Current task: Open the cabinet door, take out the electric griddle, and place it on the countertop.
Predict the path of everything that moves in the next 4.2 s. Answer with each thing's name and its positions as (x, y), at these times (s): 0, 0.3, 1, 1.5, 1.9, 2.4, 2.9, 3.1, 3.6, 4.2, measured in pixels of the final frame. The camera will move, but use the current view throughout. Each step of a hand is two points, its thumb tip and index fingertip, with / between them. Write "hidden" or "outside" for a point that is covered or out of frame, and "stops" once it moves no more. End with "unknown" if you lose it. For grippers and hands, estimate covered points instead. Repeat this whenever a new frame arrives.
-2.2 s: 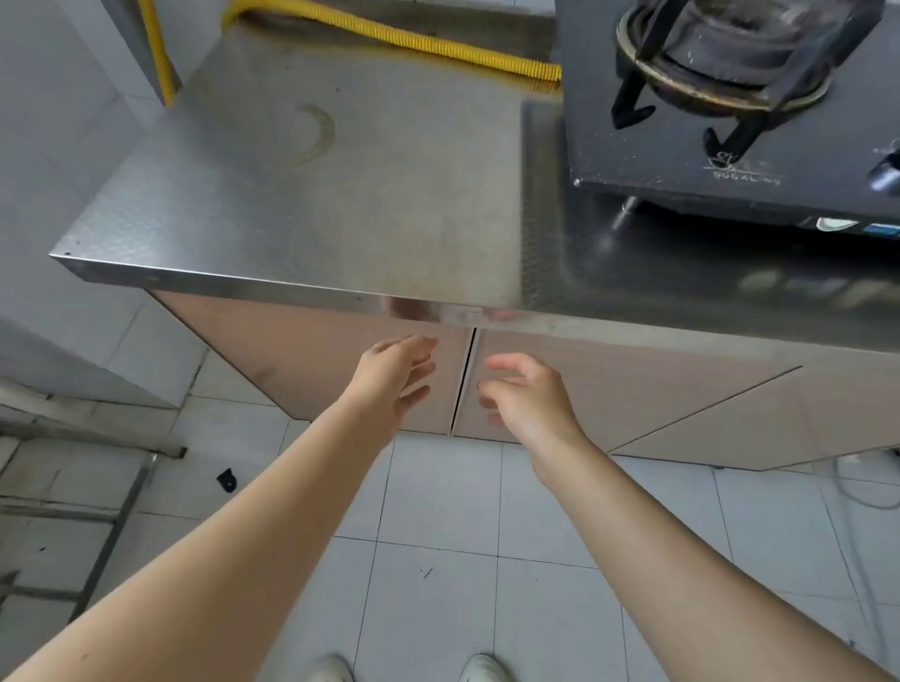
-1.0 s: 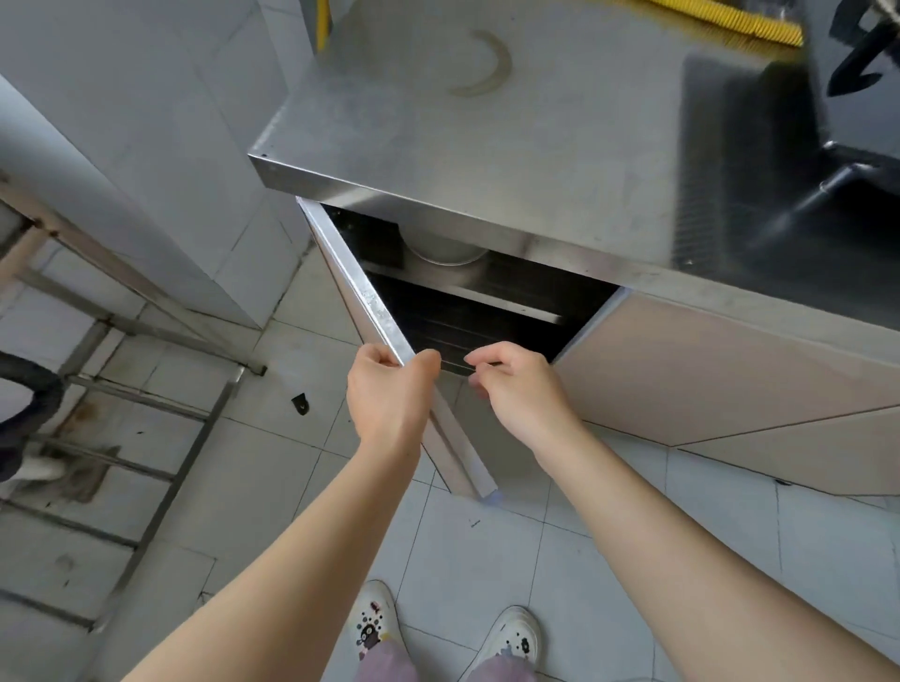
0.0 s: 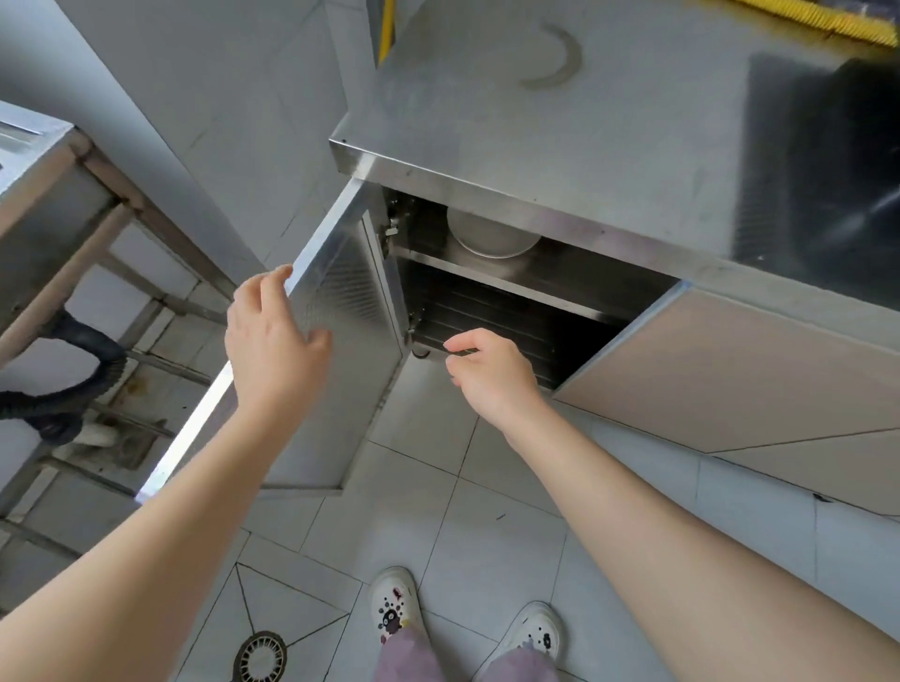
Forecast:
pink steel cabinet door: (302, 373) (314, 359) stops
pink steel cabinet door: (738, 377) (738, 377) (762, 385) (775, 437) (802, 497) (889, 582) (790, 560) stops
left hand: (311, 331)/(289, 273) (554, 347)/(548, 298) (727, 309)/(716, 289) (755, 427)/(709, 450) (869, 585)/(844, 582) (876, 526)/(882, 525) (789, 388)/(770, 368) (661, 336)/(652, 315) (498, 314)/(492, 293) (479, 307)/(471, 298)
right hand: (457, 356)/(441, 342) (617, 354)/(597, 338) (807, 373)/(787, 350) (816, 421)/(886, 392) outside outside (891, 458)/(877, 420) (755, 385)/(736, 359) (570, 348)/(553, 336) (531, 330)/(521, 323)

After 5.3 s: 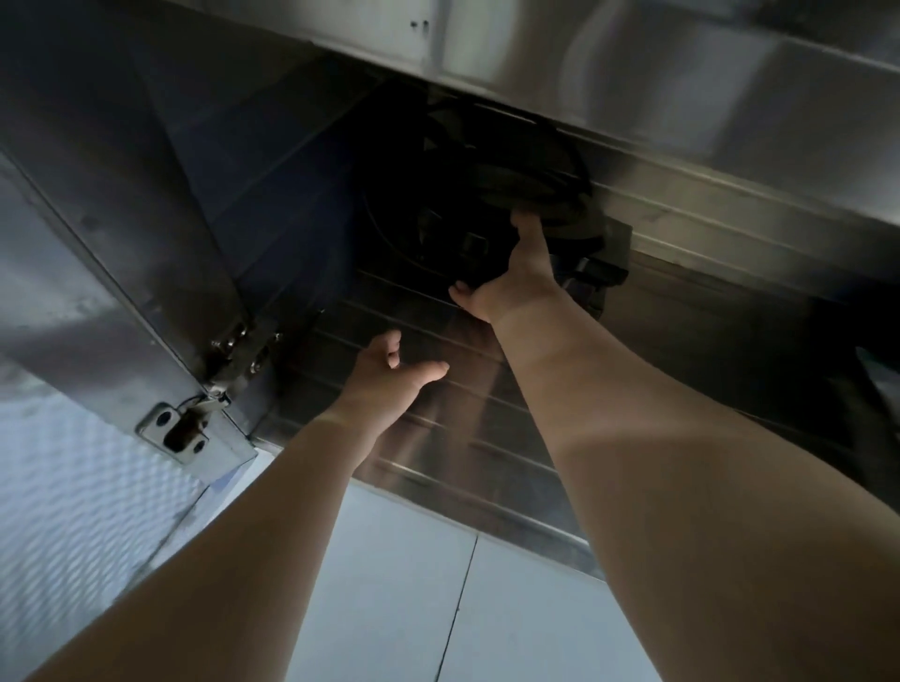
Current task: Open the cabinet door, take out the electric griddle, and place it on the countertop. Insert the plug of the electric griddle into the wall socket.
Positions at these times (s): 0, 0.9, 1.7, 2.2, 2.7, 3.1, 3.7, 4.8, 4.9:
black electric griddle: (492, 204) (615, 417) (677, 494) (673, 527) hidden hidden hidden hidden hidden
black plug with power cord: hidden (462, 445) (535, 541) (522, 539) outside hidden hidden hidden hidden
left hand: (444, 359)/(400, 326) (435, 327)/(400, 357) (489, 530)/(496, 490) (461, 575)/(487, 503) (442, 582)/(464, 612) unknown
right hand: (502, 202)/(483, 239) (689, 415)/(635, 419) (769, 475)/(713, 490) (713, 479)/(672, 478) outside unknown

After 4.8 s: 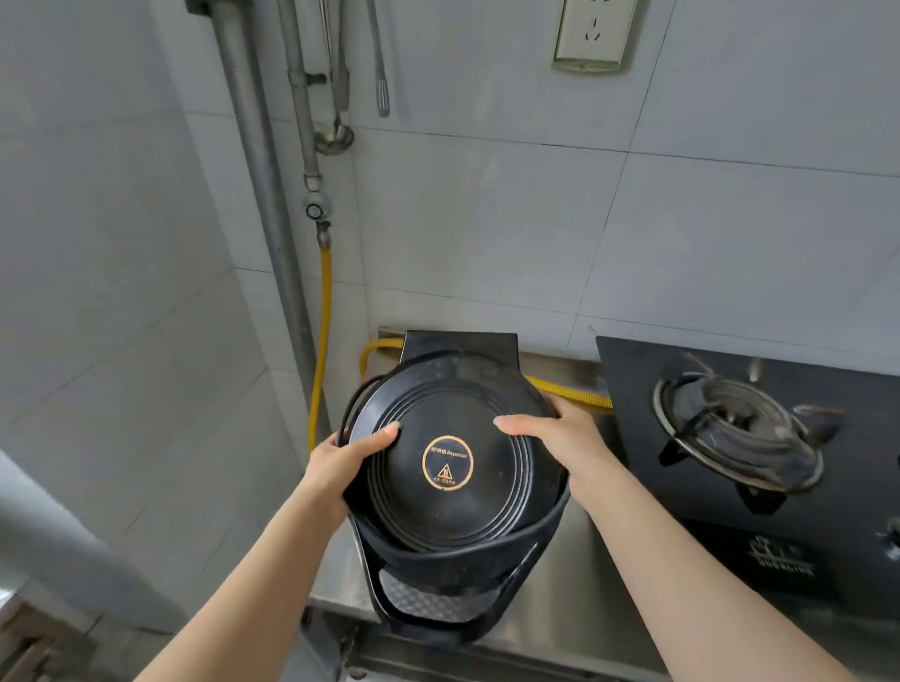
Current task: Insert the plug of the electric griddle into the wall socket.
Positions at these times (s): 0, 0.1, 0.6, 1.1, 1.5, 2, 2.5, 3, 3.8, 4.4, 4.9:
black electric griddle: (450, 478) (452, 467) (441, 440) (460, 446) (458, 450) (458, 447) (459, 439) (455, 396) stops
black plug with power cord: (457, 553) (458, 524) (445, 472) (454, 467) (522, 358) (545, 326) (468, 306) (475, 234) (600, 132) (647, 10) (595, 44)
left hand: (399, 432)/(387, 432) (407, 420)/(393, 424) (403, 390)/(387, 404) (420, 395)/(395, 394) (420, 400)/(397, 404) (415, 404)/(408, 408) (412, 393)/(393, 404) (453, 312)/(454, 325) (433, 290)/(433, 296) (519, 134)/(508, 117) (553, 93)/(569, 8)
right hand: (494, 425)/(515, 398) (492, 412)/(511, 388) (470, 381)/(489, 357) (493, 389)/(522, 367) (531, 362)/(535, 352) (552, 341)/(552, 336) (504, 317)/(508, 309) (481, 259)/(501, 251) (577, 146)/(547, 158) (640, 18)/(614, 50) (606, 23)/(571, 85)

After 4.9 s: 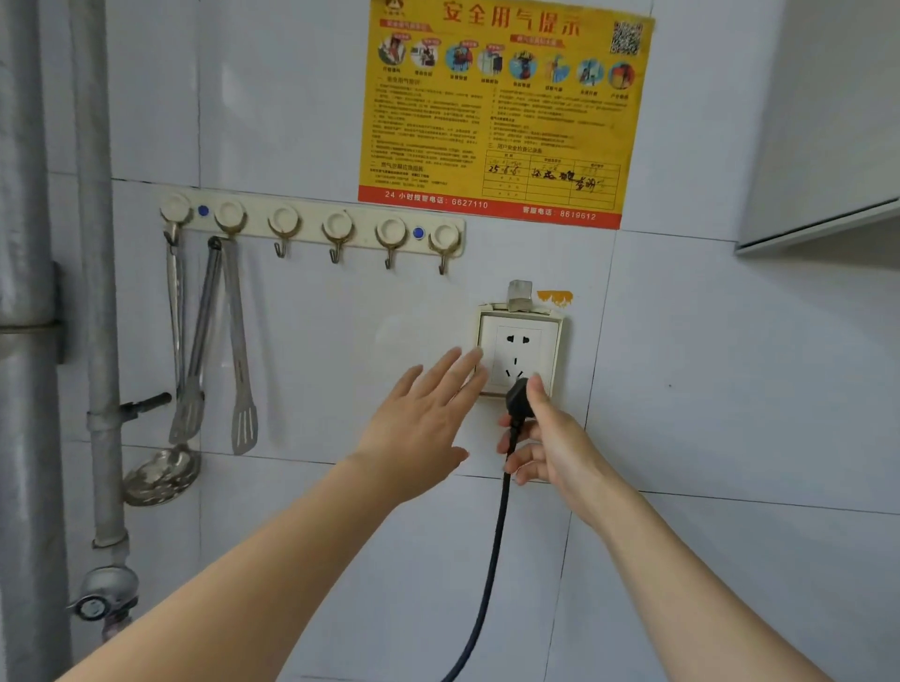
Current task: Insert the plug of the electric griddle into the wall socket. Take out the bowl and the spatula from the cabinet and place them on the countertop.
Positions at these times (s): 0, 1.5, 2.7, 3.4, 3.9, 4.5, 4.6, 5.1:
black plug with power cord: (520, 399) (513, 371) (512, 377) (372, 680) stops
left hand: (474, 437)/(483, 355) (457, 433)/(487, 362) (457, 429)/(488, 362) outside/(378, 594) outside outside outside outside
right hand: (528, 372)/(495, 424) (519, 356)/(535, 384) (503, 362)/(534, 382) (432, 604)/(438, 652) outside outside outside outside

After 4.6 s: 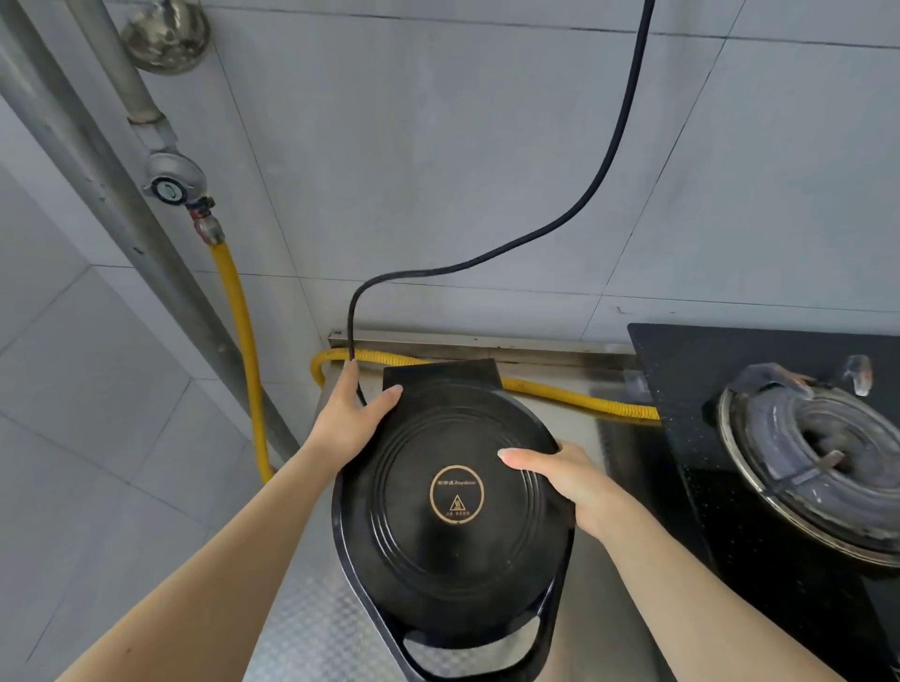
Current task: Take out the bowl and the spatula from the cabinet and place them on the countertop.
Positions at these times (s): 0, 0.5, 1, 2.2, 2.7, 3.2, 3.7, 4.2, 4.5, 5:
black electric griddle: (456, 513) (457, 517) (450, 526) (413, 512) (396, 487) (397, 495) (390, 509) (388, 496) stops
left hand: (399, 383)/(356, 356) (406, 377)/(362, 346) (406, 376)/(406, 386) (384, 375)/(366, 411) (354, 393)/(342, 405) (333, 442)/(309, 428) (322, 459)/(298, 444) (322, 465)/(284, 433) (324, 523)/(315, 483) outside
right hand: (493, 453)/(516, 447) (499, 459)/(524, 445) (494, 462)/(519, 439) (455, 448)/(484, 445) (435, 426)/(468, 431) (445, 434)/(478, 432) (443, 450)/(474, 445) (480, 464)/(509, 436) (504, 502)/(505, 467) outside

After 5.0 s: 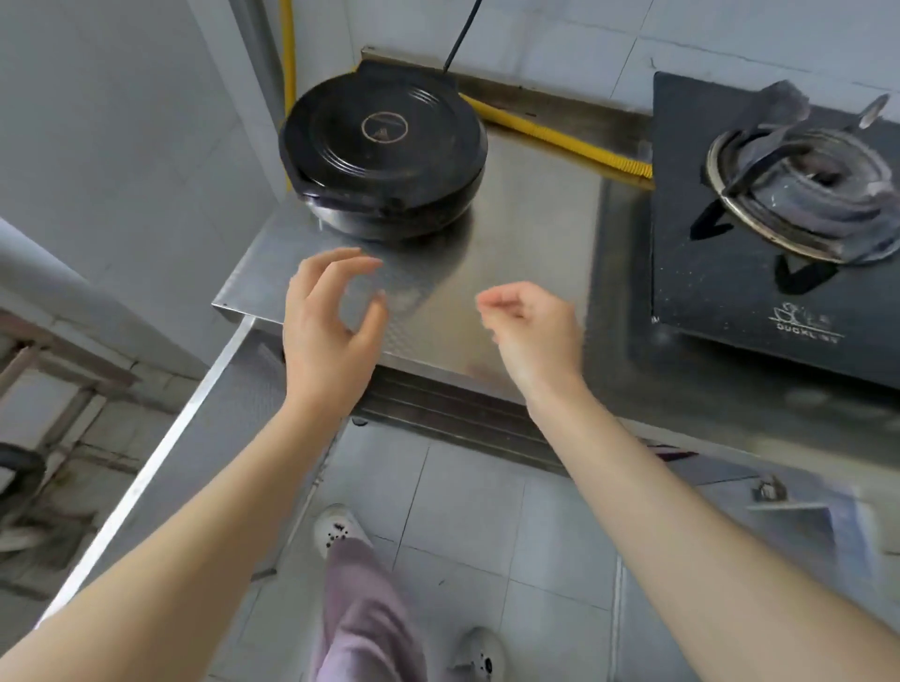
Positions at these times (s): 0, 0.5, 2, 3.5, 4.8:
white floral bowl: hidden hidden (394, 351) (443, 207) (575, 164)
left hand: (377, 294)/(381, 264) (375, 414)/(379, 405) (364, 354)/(340, 341) (324, 186)/(344, 215) (539, 160)/(548, 119)
right hand: (486, 307)/(474, 302) (438, 442)/(426, 434) (425, 381)/(427, 367) (490, 304)/(485, 279) (585, 234)/(573, 234)

